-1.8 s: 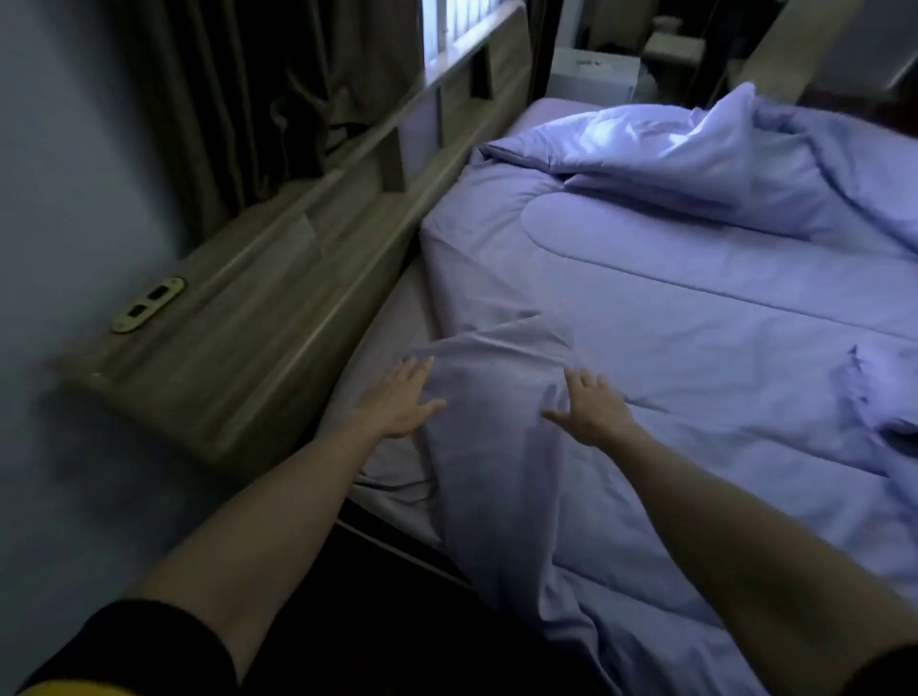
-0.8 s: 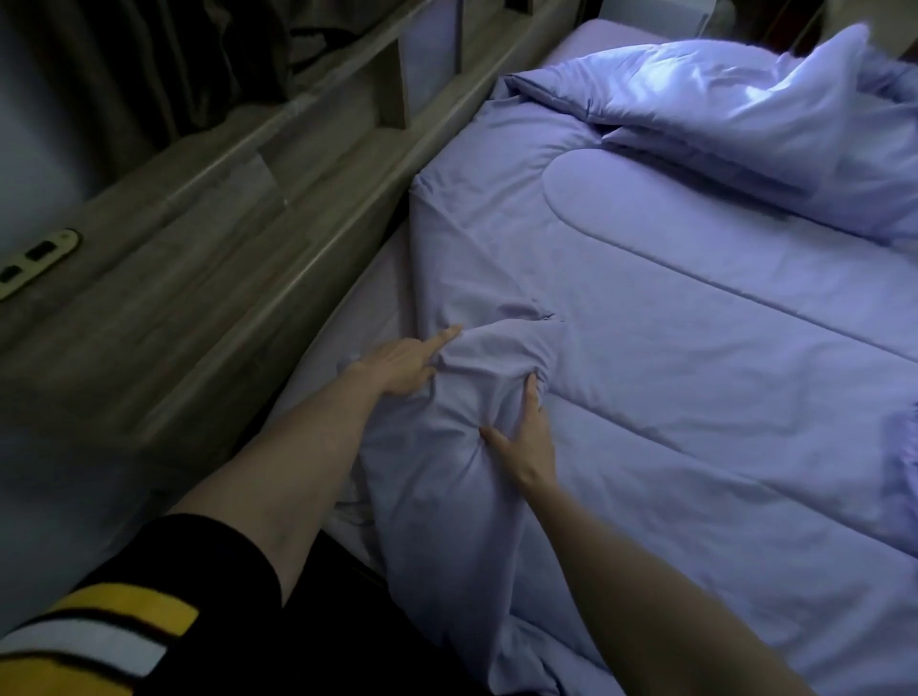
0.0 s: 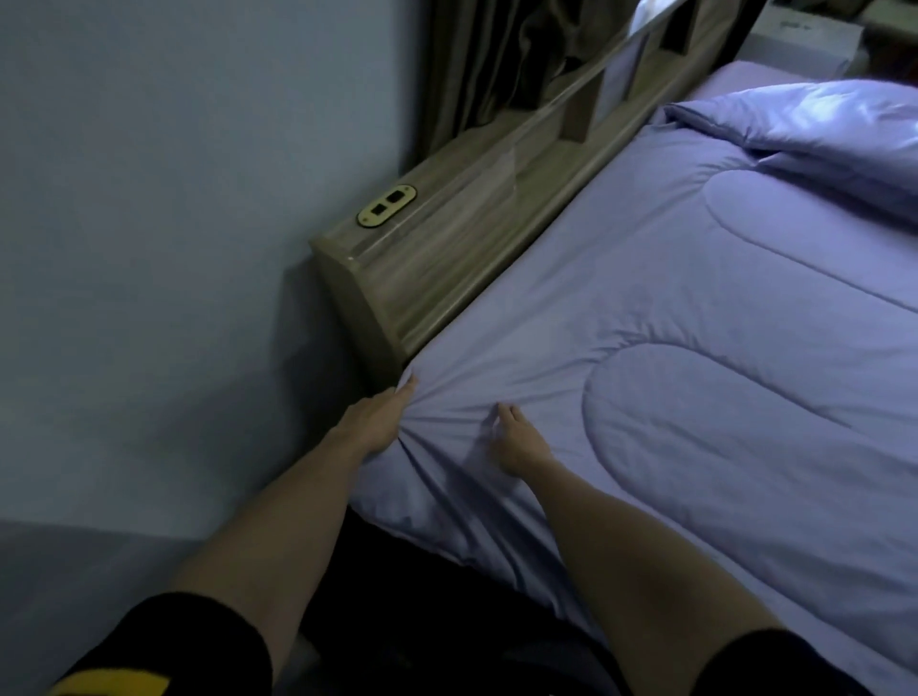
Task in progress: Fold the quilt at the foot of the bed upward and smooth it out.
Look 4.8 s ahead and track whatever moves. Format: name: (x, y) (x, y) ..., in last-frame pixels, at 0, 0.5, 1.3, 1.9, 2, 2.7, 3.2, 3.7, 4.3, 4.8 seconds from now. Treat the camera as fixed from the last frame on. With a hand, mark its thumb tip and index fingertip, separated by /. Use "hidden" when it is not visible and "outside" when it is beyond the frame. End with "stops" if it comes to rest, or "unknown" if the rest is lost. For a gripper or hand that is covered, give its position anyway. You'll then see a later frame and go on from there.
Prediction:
lavender quilt: (703, 337) (908, 359) (908, 359) (908, 359) (908, 359) (908, 359) outside outside outside outside
left hand: (419, 412)/(433, 382) (437, 418)/(438, 368) (758, 449)/(754, 396) outside outside outside outside outside outside outside
right hand: (497, 438)/(501, 403) (551, 444)/(572, 410) (863, 530)/(916, 499) outside outside outside outside outside outside outside

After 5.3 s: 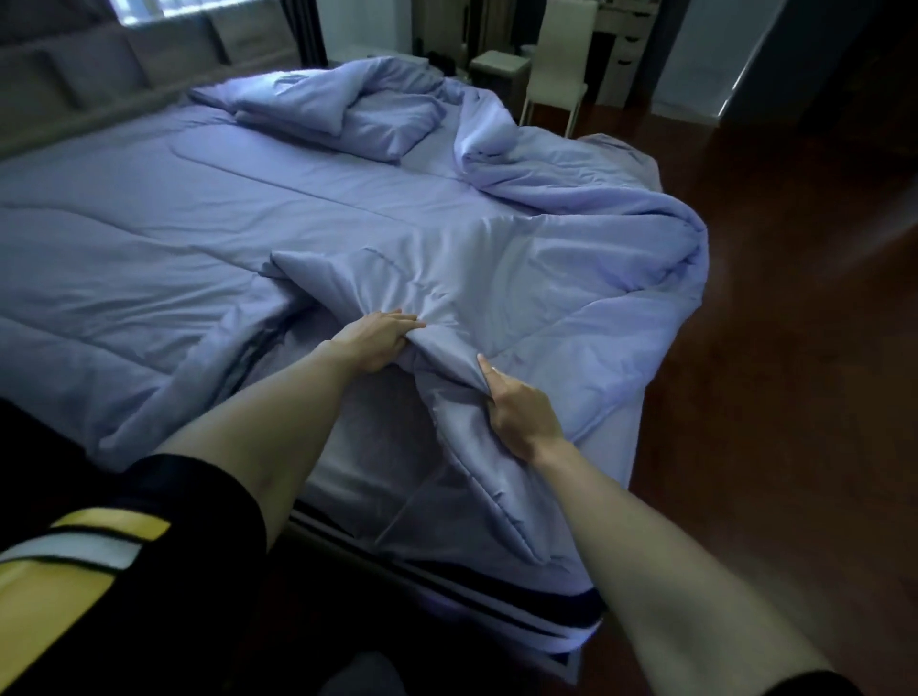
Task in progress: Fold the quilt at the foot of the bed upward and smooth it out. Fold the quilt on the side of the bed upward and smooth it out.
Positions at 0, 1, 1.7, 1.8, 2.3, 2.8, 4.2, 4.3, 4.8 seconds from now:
lavender quilt: (351, 230) (422, 292) (367, 271) stops
left hand: (404, 340)/(426, 326) (679, 611)/(662, 604) (802, 669)/(748, 614) (780, 632)/(729, 568) (757, 446)/(713, 389) (789, 291)/(749, 255) (672, 139)/(649, 128) (666, 134)/(644, 124) (635, 138)/(612, 132)
right hand: (495, 395)/(484, 355) (803, 656)/(783, 656) (887, 646)/(853, 600) (871, 628)/(844, 570) (853, 450)/(860, 396) (857, 298)/(864, 261) (708, 139)/(701, 123) (701, 132)/(691, 117) (653, 119)/(639, 106)

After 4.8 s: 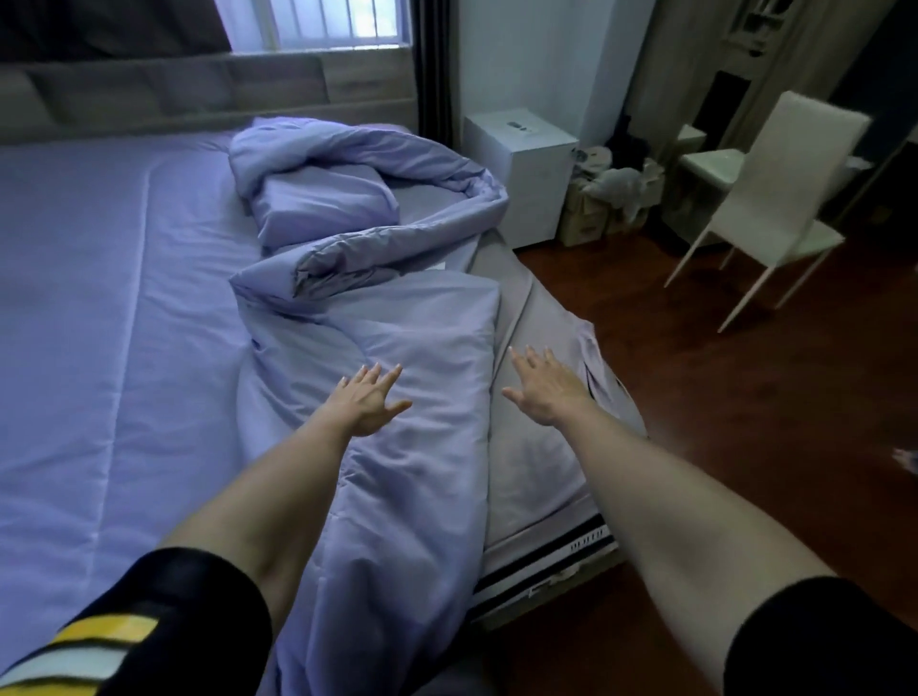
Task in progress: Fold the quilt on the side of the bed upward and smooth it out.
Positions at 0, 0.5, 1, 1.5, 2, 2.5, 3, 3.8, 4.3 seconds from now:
lavender quilt: (201, 344) (201, 344) (326, 329) (322, 358) (357, 341) (479, 393) (737, 493) outside (134, 421)
left hand: (409, 399)/(397, 362) (448, 361)/(423, 341) (492, 378)/(435, 355) (475, 382)/(440, 367) (511, 396)/(483, 381) (633, 472)/(603, 439) (857, 622)/(808, 577) outside outside
right hand: (502, 381)/(512, 340) (503, 319)/(497, 291) (461, 304)/(446, 275) (440, 310)/(426, 290) (506, 297)/(490, 300) (673, 349)/(647, 343) (883, 425)/(846, 426) outside outside

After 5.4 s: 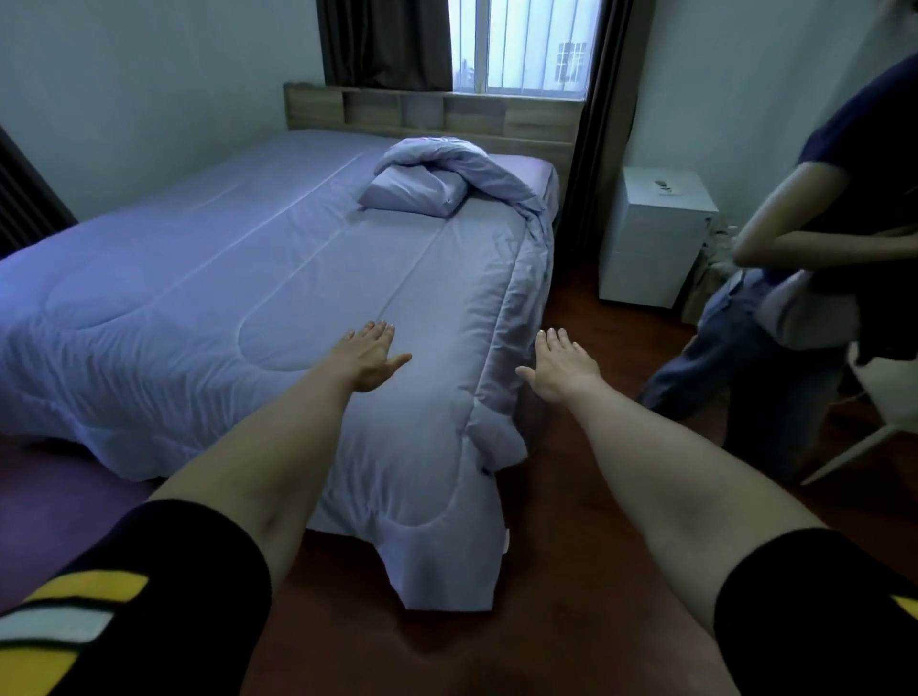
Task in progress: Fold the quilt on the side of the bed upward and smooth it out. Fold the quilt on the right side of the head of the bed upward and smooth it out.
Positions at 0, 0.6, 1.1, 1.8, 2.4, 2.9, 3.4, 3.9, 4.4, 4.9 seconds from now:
lavender quilt: (273, 294) (273, 294) (273, 294) (273, 294) (273, 294) (273, 294) (371, 156) (381, 142) (422, 118) (501, 158)
left hand: (409, 352)/(391, 321) (485, 250)/(469, 233) (509, 193)/(494, 181) (506, 156)/(490, 151) (467, 132)/(451, 130) (440, 138)/(420, 138) (427, 159)/(407, 154) (434, 152)/(420, 149) (478, 143)/(466, 139) (527, 146)/(519, 143)
right hand: (521, 362)/(547, 326) (560, 261)/(576, 239) (569, 204)/(580, 187) (552, 152)/(554, 139) (494, 128)/(491, 119) (442, 126)/(432, 119) (418, 150)/(407, 147) (429, 132)/(428, 137) (484, 125)/(484, 128) (539, 133)/(534, 134)

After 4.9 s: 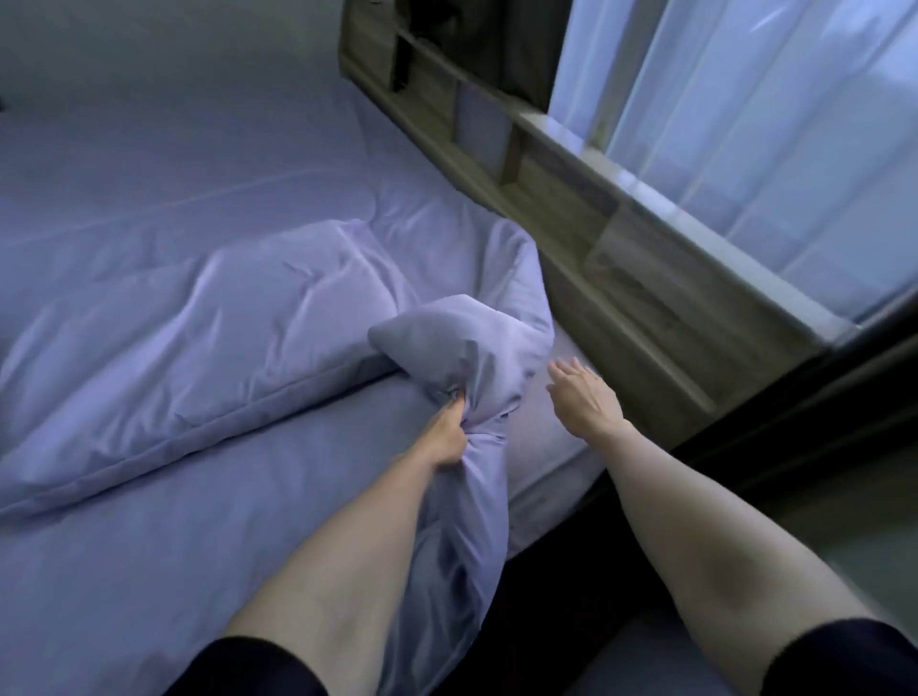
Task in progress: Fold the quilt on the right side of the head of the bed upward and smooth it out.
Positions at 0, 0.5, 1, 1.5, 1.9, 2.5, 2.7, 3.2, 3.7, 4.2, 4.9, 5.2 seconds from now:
lavender quilt: (287, 445) (400, 432) (410, 396) (501, 350) (509, 360) (516, 372) (519, 374) (500, 392) (475, 404) (384, 442) outside outside
left hand: (447, 428)/(461, 388) (550, 470)/(558, 426) (515, 395)/(503, 365) (501, 375)/(488, 349) (501, 375)/(488, 348) (510, 385)/(495, 357) (506, 391)/(492, 362) (489, 418)/(471, 385) (461, 424)/(435, 392) (441, 542)/(404, 468) (275, 567)/(226, 514) (42, 662)/outside
right hand: (556, 384)/(554, 372) (681, 421)/(684, 394) (587, 387)/(604, 359) (560, 361)/(576, 347) (600, 380)/(613, 395) (660, 427)/(653, 442) (670, 433)/(667, 444) (557, 399)/(583, 388) (530, 384)/(557, 375) (472, 489)/(511, 448) (386, 500)/(404, 446) (196, 530)/(201, 459)

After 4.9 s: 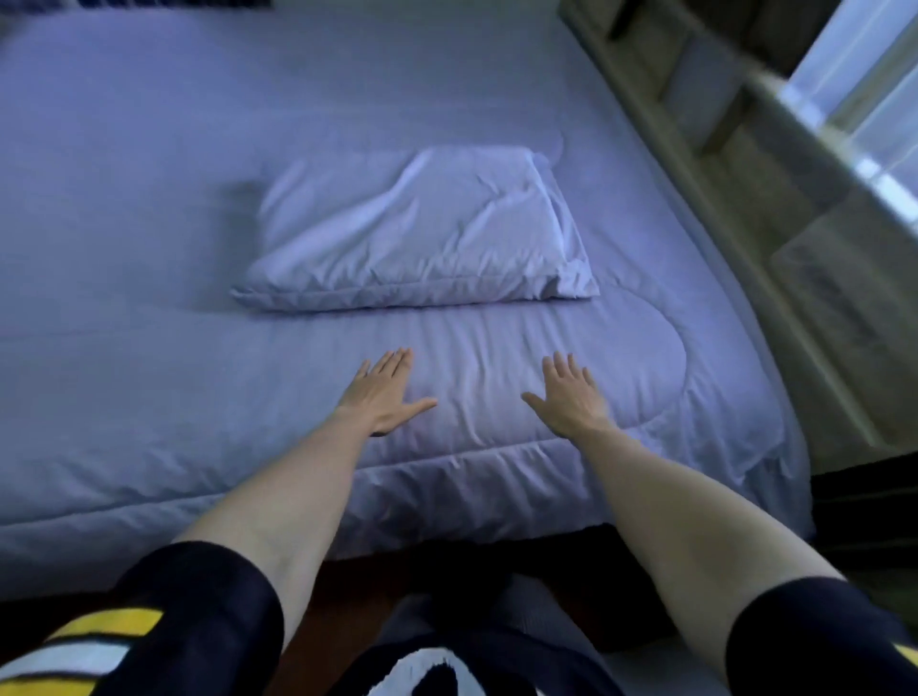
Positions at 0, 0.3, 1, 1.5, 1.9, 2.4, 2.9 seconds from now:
lavender quilt: (215, 244) (215, 244) (215, 244) (215, 244) (215, 244) (215, 244) outside
left hand: (428, 393)/(399, 344) (288, 377)/(242, 334) outside outside outside outside outside
right hand: (520, 384)/(545, 349) (387, 340)/(399, 292) outside/(3, 340) outside outside outside outside

